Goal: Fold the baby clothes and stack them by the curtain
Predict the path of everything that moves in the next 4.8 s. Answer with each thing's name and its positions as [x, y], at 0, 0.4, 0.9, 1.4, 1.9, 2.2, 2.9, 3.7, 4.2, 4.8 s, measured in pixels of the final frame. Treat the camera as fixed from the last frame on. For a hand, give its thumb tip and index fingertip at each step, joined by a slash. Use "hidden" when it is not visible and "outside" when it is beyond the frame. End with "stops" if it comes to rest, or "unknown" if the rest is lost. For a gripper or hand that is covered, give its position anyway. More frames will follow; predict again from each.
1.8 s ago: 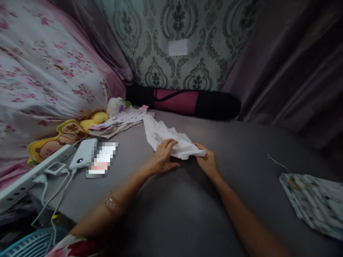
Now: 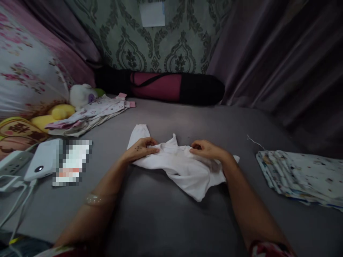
white long-sleeved baby shirt: [181, 166] [181, 166] [180, 162] [180, 102] [179, 121] [170, 113] [179, 88] [180, 110] [183, 170] [174, 180]
left hand: [160, 149]/[158, 147] [160, 149]/[156, 148] [155, 139]/[152, 140] [108, 20]/[120, 25] [132, 62]/[134, 68] [139, 50]/[135, 53] [128, 15]/[132, 24] [128, 47]/[138, 44] unknown
right hand: [190, 151]/[190, 151] [192, 156]/[192, 156] [202, 150]/[200, 149] [269, 57]/[254, 60] [238, 72]/[234, 78] [244, 56]/[237, 68] [249, 49]/[242, 64] [267, 45]/[246, 55] unknown

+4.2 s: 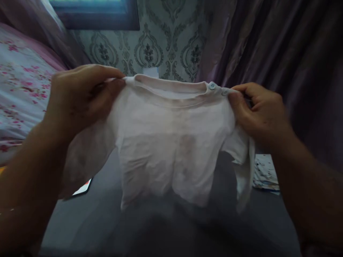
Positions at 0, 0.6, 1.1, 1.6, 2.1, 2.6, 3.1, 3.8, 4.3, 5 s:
white long-sleeved baby shirt: [170, 143] [171, 188] [169, 172] [168, 165] [168, 165] [170, 162] [172, 162] [167, 160] [166, 161] [166, 163]
left hand: [119, 86]/[124, 79] [155, 144]/[154, 146] [156, 137]/[155, 139] [156, 134]/[154, 135] [167, 144]/[163, 139] [167, 144]/[163, 139] [170, 143]/[169, 138] [191, 147]/[190, 142] stops
right hand: [232, 94]/[224, 96] [190, 147]/[189, 149] [186, 140]/[186, 142] [186, 137]/[186, 137] [173, 144]/[175, 138] [194, 161]/[202, 168] [201, 165]/[200, 166] [225, 157]/[221, 150] [228, 153]/[224, 150] [204, 147]/[202, 146]

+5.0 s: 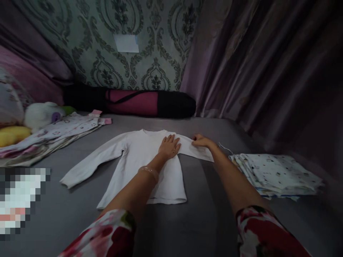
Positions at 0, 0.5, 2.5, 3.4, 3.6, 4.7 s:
white long-sleeved baby shirt: [149, 164] [149, 164] [152, 161] [151, 162] [152, 161] [157, 160]
left hand: [180, 145]/[179, 139] [178, 143]/[177, 137] [94, 152]/[91, 151] [67, 146]/[69, 147] [66, 145]/[71, 143] [104, 148]/[98, 141]
right hand: [194, 144]/[192, 143] [209, 152]/[209, 151] unknown

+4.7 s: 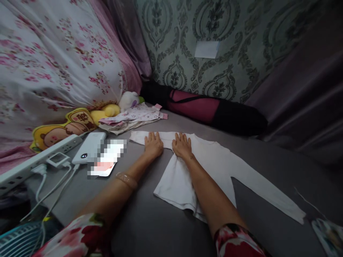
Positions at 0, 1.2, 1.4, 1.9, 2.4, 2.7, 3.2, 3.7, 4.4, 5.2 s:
left hand: [160, 141]/[157, 133] [162, 142]/[160, 137] [162, 143]/[160, 137] [165, 166]/[158, 168] [172, 186]/[160, 185] [174, 182]/[167, 165] [167, 186]/[165, 182] [178, 159]/[171, 158] [169, 155]/[173, 144] [197, 182]/[200, 177]
right hand: [174, 140]/[176, 134] [174, 141]/[176, 136] [190, 155]/[188, 146] [238, 209]/[238, 217] [236, 220]/[238, 227] [234, 219]/[233, 210] [238, 235]/[232, 233] [220, 181]/[214, 179] [198, 172]/[198, 161] [234, 187]/[225, 182]

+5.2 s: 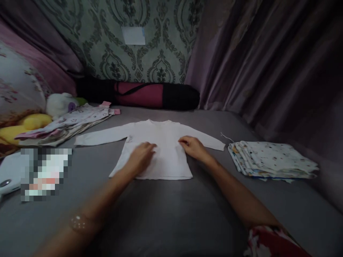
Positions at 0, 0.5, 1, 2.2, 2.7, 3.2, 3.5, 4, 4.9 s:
left hand: [152, 154]/[156, 149] [191, 179]/[189, 178] [190, 176]/[190, 179] [180, 170]/[168, 153] [158, 153]/[160, 150] [159, 155]/[161, 151] [163, 157]/[165, 153] [180, 172]/[183, 163] [177, 140]/[180, 141]
right hand: [180, 145]/[175, 145] [187, 140]/[183, 141] [188, 137]/[185, 139] [165, 129]/[169, 123] [163, 152]/[166, 142] [164, 177]/[164, 162] [169, 210]/[165, 184] [217, 141]/[215, 141] [212, 115]/[213, 116]

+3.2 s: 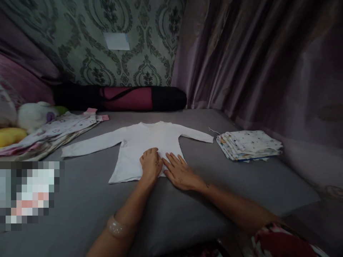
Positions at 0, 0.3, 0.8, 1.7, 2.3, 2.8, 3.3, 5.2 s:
left hand: [157, 154]/[158, 150] [160, 155]/[162, 151] [179, 166]/[180, 158] [172, 137]/[175, 139] [180, 132]/[176, 126] [184, 136]/[177, 126] [183, 138]/[178, 126] [144, 127]/[141, 126]
right hand: [164, 172]/[162, 160] [174, 200]/[167, 178] [207, 134]/[205, 135] [200, 112]/[200, 113] [209, 121]/[207, 121] [207, 111]/[205, 112] unknown

